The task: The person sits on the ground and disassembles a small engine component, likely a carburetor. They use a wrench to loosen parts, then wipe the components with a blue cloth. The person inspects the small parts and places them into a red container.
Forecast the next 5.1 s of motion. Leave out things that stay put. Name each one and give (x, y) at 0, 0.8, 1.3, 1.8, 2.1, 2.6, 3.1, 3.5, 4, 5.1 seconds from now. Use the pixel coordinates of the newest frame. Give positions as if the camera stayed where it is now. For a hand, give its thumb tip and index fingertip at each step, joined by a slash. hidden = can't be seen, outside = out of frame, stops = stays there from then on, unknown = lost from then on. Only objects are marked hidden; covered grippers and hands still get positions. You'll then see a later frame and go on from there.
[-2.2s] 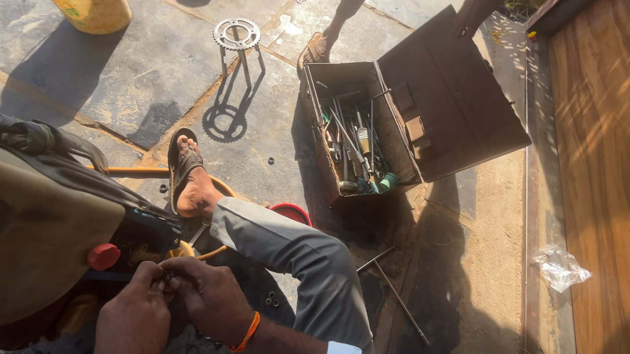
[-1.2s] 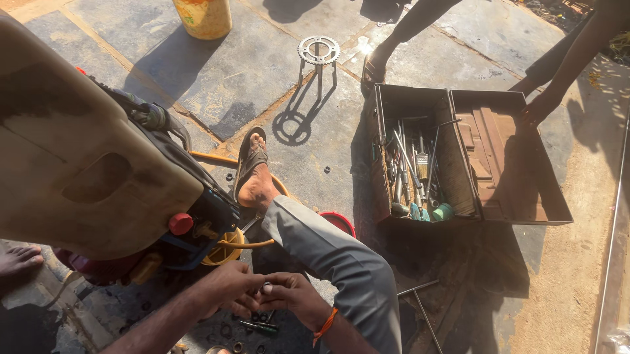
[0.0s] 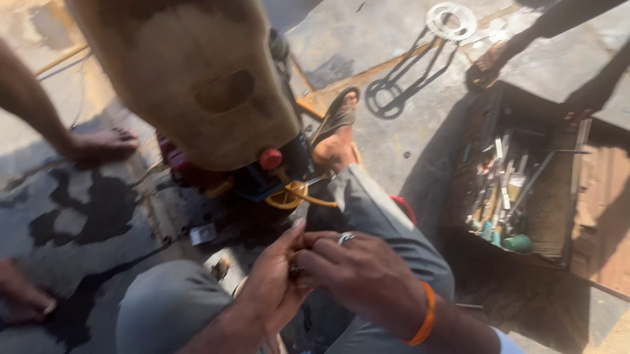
small round metal valve cup: (294, 268) (295, 274) (312, 251) hidden hidden hidden (324, 253) (323, 252) hidden hidden
left hand: (294, 222)/(331, 238) (277, 220)/(335, 232) (310, 234)/(326, 236) (295, 235)/(303, 232) (295, 235)/(301, 235) (306, 243)/(309, 244) (312, 248)/(319, 248) (310, 248)/(316, 248) (304, 245)/(308, 248) (313, 251)/(318, 253)
right hand: (302, 287)/(301, 265) (323, 263)/(315, 245) (324, 255)/(326, 237) (333, 252)/(336, 236) (340, 254)/(341, 237) (347, 257)/(348, 241) (357, 257)/(357, 245) (356, 255)/(360, 246) (359, 252)/(364, 244) (368, 262)/(372, 253)

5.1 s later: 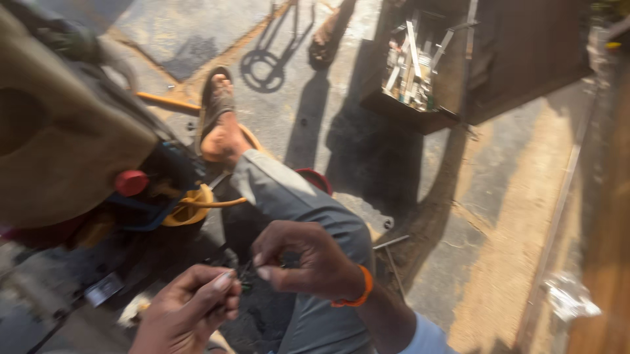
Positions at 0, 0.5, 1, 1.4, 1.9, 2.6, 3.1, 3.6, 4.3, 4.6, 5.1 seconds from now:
small round metal valve cup: hidden hidden hidden hidden hidden (222, 268) (220, 266) (219, 272) (216, 284) (211, 291) (214, 289)
small dark metal valve parts: hidden hidden hidden hidden hidden hidden hidden hidden (196, 307) (195, 314) (202, 322)
thin wire spring: hidden (252, 278) (261, 274) (249, 272) (238, 271) hidden hidden hidden (231, 272) hidden hidden
left hand: (218, 280)/(228, 278) (225, 285)/(230, 286) (235, 282)/(244, 279) (217, 283)/(231, 280) (215, 280)/(226, 274) (205, 272)/(214, 271) (203, 272)/(213, 269) (194, 277)/(206, 271) (184, 274)/(223, 253) (177, 281)/(221, 260) (189, 284)/(228, 260)
right hand: (265, 276)/(265, 266) (281, 271)/(280, 260) (280, 278)/(273, 263) (242, 294)/(235, 278) (267, 259)/(257, 246) (376, 144)/(361, 138) (289, 181)/(282, 167) (208, 289)/(203, 267) (246, 280)/(245, 267) (222, 298)/(216, 290) (222, 301)/(217, 291)

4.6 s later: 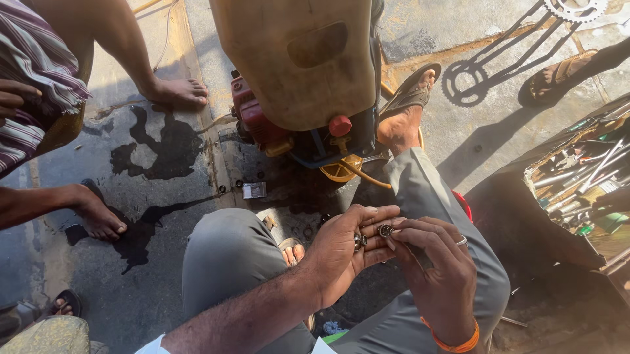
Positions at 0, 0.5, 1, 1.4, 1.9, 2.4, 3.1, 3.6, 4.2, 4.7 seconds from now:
small round metal valve cup: (385, 231) (394, 232) (397, 233) (403, 244) (402, 243) (390, 229) (403, 237) (379, 228) (393, 221) (393, 229)
small dark metal valve parts: (358, 240) (366, 249) (366, 252) (371, 256) (369, 256) hidden hidden hidden hidden hidden
left hand: (366, 207)/(395, 214) (382, 214)/(406, 218) (386, 223)/(403, 211) (395, 233)/(390, 203) (394, 232)/(392, 202) (384, 225)/(393, 206) (380, 218)/(386, 203) (371, 214)/(378, 202) (383, 216)/(394, 207) (389, 220)/(397, 206)
right hand: (392, 243)/(398, 233) (395, 244)/(403, 234) (399, 251)/(417, 230) (422, 220)/(397, 225) (407, 223)/(395, 226) (459, 213)/(476, 209) (407, 240)/(402, 228) (392, 231)/(386, 218) (405, 231)/(398, 217) (402, 236)/(400, 223)

